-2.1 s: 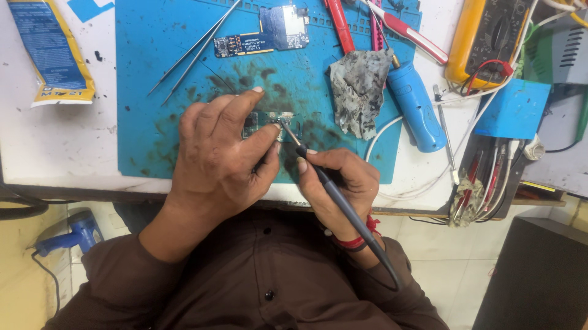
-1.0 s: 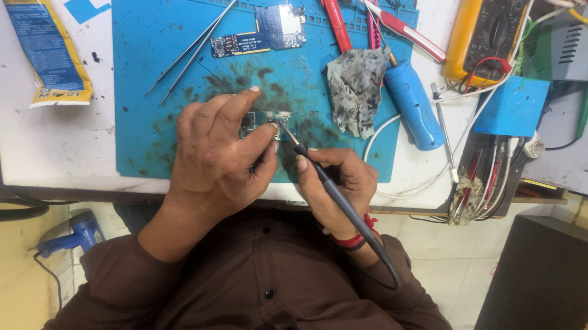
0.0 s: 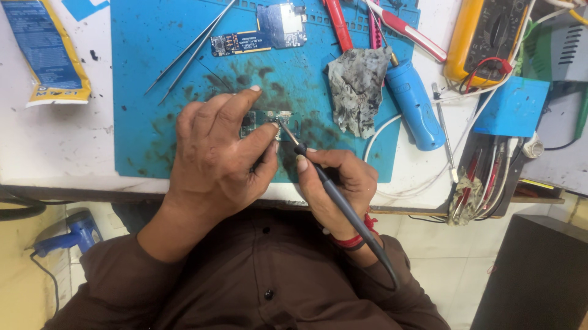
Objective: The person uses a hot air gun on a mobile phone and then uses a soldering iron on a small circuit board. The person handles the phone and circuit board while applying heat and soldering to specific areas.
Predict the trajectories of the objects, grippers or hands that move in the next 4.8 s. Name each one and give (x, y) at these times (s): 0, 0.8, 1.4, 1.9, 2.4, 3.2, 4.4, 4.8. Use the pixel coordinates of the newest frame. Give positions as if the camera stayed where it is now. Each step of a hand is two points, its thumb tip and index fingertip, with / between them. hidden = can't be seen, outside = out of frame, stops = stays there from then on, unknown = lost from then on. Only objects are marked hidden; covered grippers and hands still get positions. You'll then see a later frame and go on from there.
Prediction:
dark gray soldering iron: (334, 192) (342, 188) (309, 183) (339, 189) (334, 188) stops
green circuit board: (260, 125) (270, 124) (280, 98) stops
left hand: (274, 143)/(273, 125) (263, 148)/(263, 131) (255, 141)/(253, 121) (277, 146)/(275, 118) stops
right hand: (303, 159)/(312, 156) (312, 154)/(320, 132) (290, 162)/(297, 137) (314, 159)/(321, 148) (304, 155)/(313, 147) stops

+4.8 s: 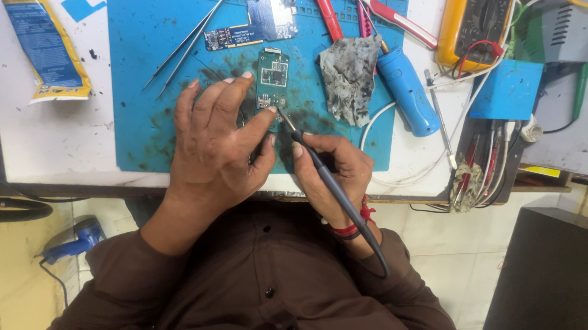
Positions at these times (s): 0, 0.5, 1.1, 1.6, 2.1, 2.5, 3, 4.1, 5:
dark gray soldering iron: (329, 180) (330, 179) (328, 181) (331, 181) (331, 180) (331, 180) (355, 186) (330, 181) (331, 181)
left hand: (271, 138)/(269, 113) (272, 136)/(269, 110) (271, 137)/(269, 111) (271, 136)/(269, 111) (270, 137)/(268, 111) (270, 137)/(268, 111) (284, 131)/(255, 93) (267, 148)/(262, 134) (267, 146)/(262, 128)
right hand: (299, 146)/(306, 137) (299, 145)/(308, 138) (299, 146)/(307, 137) (301, 145)/(309, 139) (302, 145)/(309, 139) (303, 146)/(310, 140) (331, 151)/(339, 138) (296, 154)/(302, 146) (297, 154)/(305, 145)

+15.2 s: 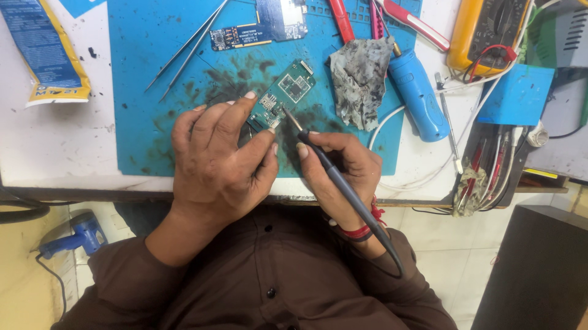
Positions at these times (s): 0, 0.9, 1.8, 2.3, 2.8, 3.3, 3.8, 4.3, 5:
dark gray soldering iron: (335, 177) (333, 176) (340, 176) (341, 197) (342, 189) (334, 192) stops
left hand: (272, 146)/(267, 133) (271, 146)/(267, 133) (271, 147)/(267, 133) (267, 144)/(250, 117) (263, 143)/(256, 125) stops
right hand: (304, 148)/(312, 136) (301, 149)/(311, 134) (310, 146)/(320, 137) (313, 162)/(317, 154) (305, 157)/(316, 151) (297, 162)/(309, 157) stops

